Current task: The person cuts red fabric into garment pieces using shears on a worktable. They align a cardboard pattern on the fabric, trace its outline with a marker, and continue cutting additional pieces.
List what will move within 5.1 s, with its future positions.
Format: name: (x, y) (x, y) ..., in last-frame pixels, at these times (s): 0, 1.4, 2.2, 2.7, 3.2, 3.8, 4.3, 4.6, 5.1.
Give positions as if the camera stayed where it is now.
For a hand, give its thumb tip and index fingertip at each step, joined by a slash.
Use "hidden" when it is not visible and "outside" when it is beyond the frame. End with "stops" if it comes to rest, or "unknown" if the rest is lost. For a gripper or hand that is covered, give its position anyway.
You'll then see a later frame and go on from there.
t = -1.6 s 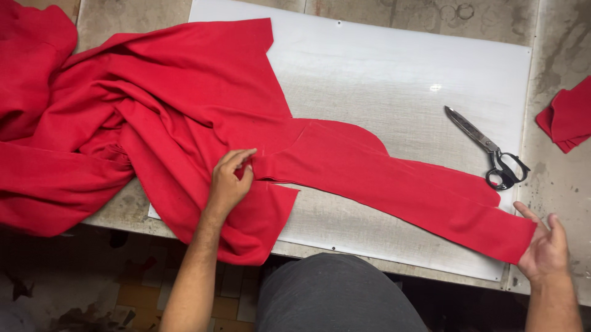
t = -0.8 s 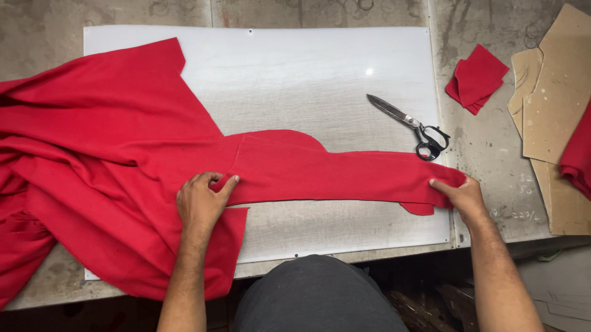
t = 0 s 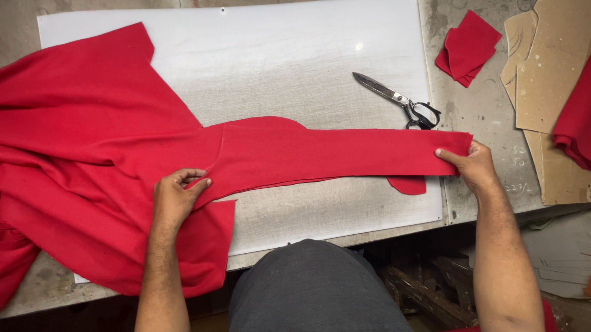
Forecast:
black-handled tailor's shears: (402, 101) (402, 101) (402, 101) (402, 101) (402, 101) (402, 101) (402, 101) (407, 101) (389, 93)
large crumpled red fabric: (97, 161) (97, 161) (97, 161) (97, 161) (97, 161) (97, 161) (97, 161) (97, 161) (66, 199)
long red fabric panel with square end: (337, 154) (349, 157) (313, 156) (325, 170) (330, 156) (324, 156) (332, 153) (319, 165) (288, 159)
left hand: (210, 180)/(202, 172) (206, 181)/(200, 176) (183, 185)/(178, 183) (180, 185)/(175, 185) (179, 185)/(174, 185) (181, 185)/(176, 185) (195, 179)/(191, 177) (210, 192)/(197, 183) (239, 213)/(229, 203)
right hand: (437, 152)/(443, 143) (451, 151)/(455, 144) (405, 198)/(398, 191) (431, 193)/(429, 184) (446, 148)/(449, 141) (438, 151)/(442, 142) (438, 131)/(441, 124) (427, 118)/(433, 104) (406, 111)/(422, 109)

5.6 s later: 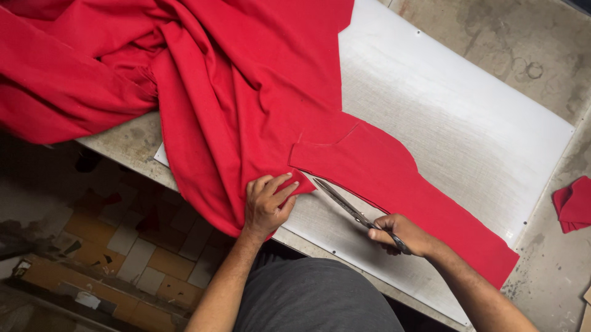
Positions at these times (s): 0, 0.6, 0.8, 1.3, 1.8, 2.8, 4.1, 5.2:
black-handled tailor's shears: (360, 218) (340, 190) (341, 191) (311, 210) (274, 198) (254, 162) (254, 135) (268, 141)
large crumpled red fabric: (199, 88) (212, 103) (213, 103) (189, 79) (180, 71) (246, 43) stops
left hand: (295, 196)/(296, 184) (299, 198)/(301, 187) (298, 197)/(299, 187) (264, 181)/(266, 172) (257, 190)/(264, 180) (259, 163)/(276, 135) (261, 138)/(261, 130) (259, 133)/(259, 126)
right hand: (367, 230)/(382, 243) (361, 205)/(382, 213) (358, 209)/(380, 216) (321, 229)/(323, 252) (267, 218)/(261, 238) (255, 178)/(221, 178) (243, 143)/(215, 141) (256, 151)/(229, 154)

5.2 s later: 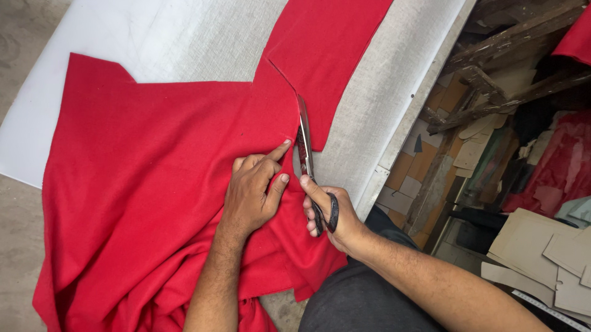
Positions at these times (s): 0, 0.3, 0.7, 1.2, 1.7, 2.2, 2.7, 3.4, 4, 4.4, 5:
black-handled tailor's shears: (307, 168) (316, 165) (315, 144) (319, 138) (329, 123) (326, 112) (319, 99) outside outside outside outside
long red fabric panel with square end: (332, 37) (332, 37) (332, 37) (332, 37) (332, 37) (332, 37) (332, 37) (332, 37) (339, 18) (347, 11) outside
long red fabric panel with rounded tab: hidden hidden hidden hidden hidden hidden hidden (356, 10) (346, 16) (349, 11) outside
left hand: (287, 176)/(277, 177) (286, 175)/(276, 177) (285, 177)/(273, 179) (285, 178)/(274, 180) (285, 178)/(273, 181) (285, 178)/(275, 182) (283, 176)/(272, 179) (263, 130)/(259, 154) (308, 107)/(273, 117) (312, 108)/(276, 111) (357, 51)/(354, 45)
right hand: (306, 178)/(309, 206) (325, 171)/(322, 203) (321, 151)/(320, 184) (320, 152)/(331, 179) (335, 133)/(350, 160) (328, 128)/(352, 145) (321, 118)/(349, 129) (438, 18)/(456, 18) outside outside outside

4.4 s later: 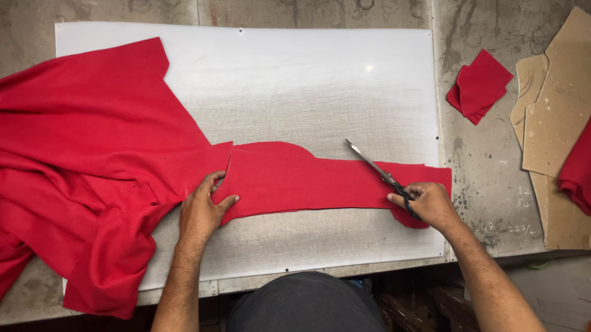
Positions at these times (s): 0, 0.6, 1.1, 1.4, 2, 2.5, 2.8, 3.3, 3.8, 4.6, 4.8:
black-handled tailor's shears: (388, 179) (395, 117) (395, 117) (395, 117) (395, 117) (395, 117) (398, 112) (396, 141) (394, 268) (348, 259) (346, 258)
long red fabric panel with square end: (332, 184) (409, 181) (301, 162) (353, 154) (294, 168) (295, 151) stops
long red fabric panel with rounded tab: (332, 185) (403, 189) (300, 160) (347, 152) (284, 171) (285, 151) (285, 151) (285, 151) (291, 151) (299, 160) (299, 162)
left hand: (238, 199)/(221, 175) (277, 202)/(277, 198) (331, 211)/(325, 200) (208, 203)/(221, 184) (275, 120)/(274, 96) (294, 228)/(283, 214) (314, 220)/(310, 221) (316, 215)/(294, 212) (319, 228)/(313, 220) (322, 234)/(313, 225) (321, 234)/(313, 226)
right hand: (390, 198)/(404, 200) (334, 204)/(315, 158) (298, 109)/(278, 93) (479, 86)/(473, 66) (377, 228)/(376, 217) (406, 192)/(408, 183) (419, 138)/(417, 120) (401, 166)/(404, 162) (399, 269)/(407, 280) (350, 263)/(359, 277) (348, 266)/(360, 282)

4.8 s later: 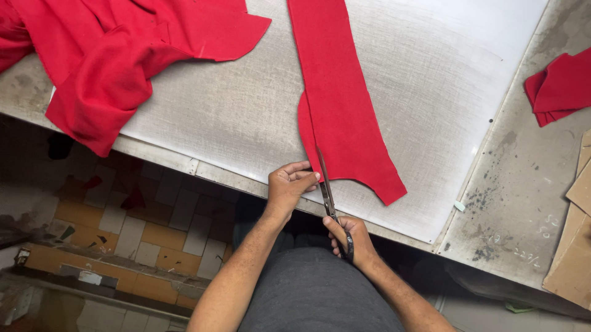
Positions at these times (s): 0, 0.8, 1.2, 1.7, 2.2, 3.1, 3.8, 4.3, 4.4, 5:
black-handled tailor's shears: (330, 205) (326, 177) (323, 160) (324, 155) (370, 174) (455, 102) stops
long red fabric panel with square end: (332, 78) (332, 78) (332, 78) (332, 78) (332, 78) (332, 78) (337, 142) (331, 141) (332, 140) (354, 54)
long red fabric panel with rounded tab: (327, 92) (329, 87) (328, 84) (327, 66) (327, 66) (327, 66) (338, 140) (337, 141) (338, 140) (366, 48)
thin curved red fabric scrap: hidden hidden (308, 136) (306, 133) (263, 123) (254, 111) stops
left hand: (316, 174)/(311, 165) (315, 180)/(312, 169) (312, 182)/(309, 172) (315, 183)/(314, 172) (230, 174)/(211, 155) (323, 159)/(336, 121) (230, 59)/(245, 56) (246, 87)/(243, 67) (247, 84)/(244, 71) outside
right hand: (327, 218)/(332, 239) (321, 190)/(326, 213) (326, 172)/(325, 197) (320, 169)/(329, 191) (368, 189)/(376, 205) (356, 170)/(349, 144) (477, 207)/(473, 193) (414, 198)/(422, 189) (426, 195)/(432, 186) (498, 85)/(501, 71)

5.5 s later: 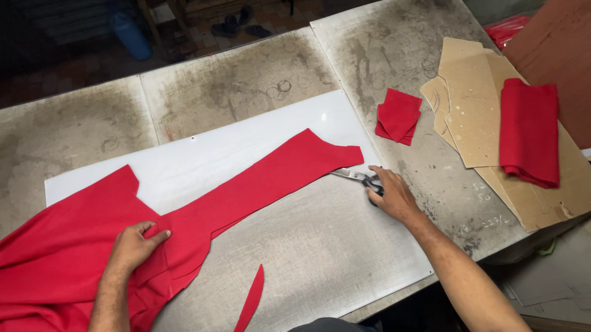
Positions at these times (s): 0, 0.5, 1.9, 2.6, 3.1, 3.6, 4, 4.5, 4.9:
black-handled tailor's shears: (358, 177) (411, 169) (408, 173) stops
long red fabric panel with square end: (259, 180) (254, 189) (255, 188) (368, 285) (465, 323) outside outside hidden hidden
long red fabric panel with rounded tab: (263, 179) (258, 188) (364, 233) (364, 233) (364, 233) (303, 244) (344, 257) (270, 243) (266, 253)
left hand: (171, 232)/(150, 221) (189, 232)/(166, 237) (231, 196)/(216, 184) (309, 290)/(318, 276) (343, 277)/(351, 245) (317, 216)/(307, 197) (356, 216)/(359, 217) (180, 252)/(155, 245) (173, 312)/(152, 313)
right hand: (370, 192)/(372, 169) (411, 185)/(415, 167) (359, 237)/(360, 221) (313, 303)/(312, 259) (429, 307)/(437, 297) outside (366, 321)/(380, 278) (359, 223)/(353, 212) (362, 218)/(362, 202)

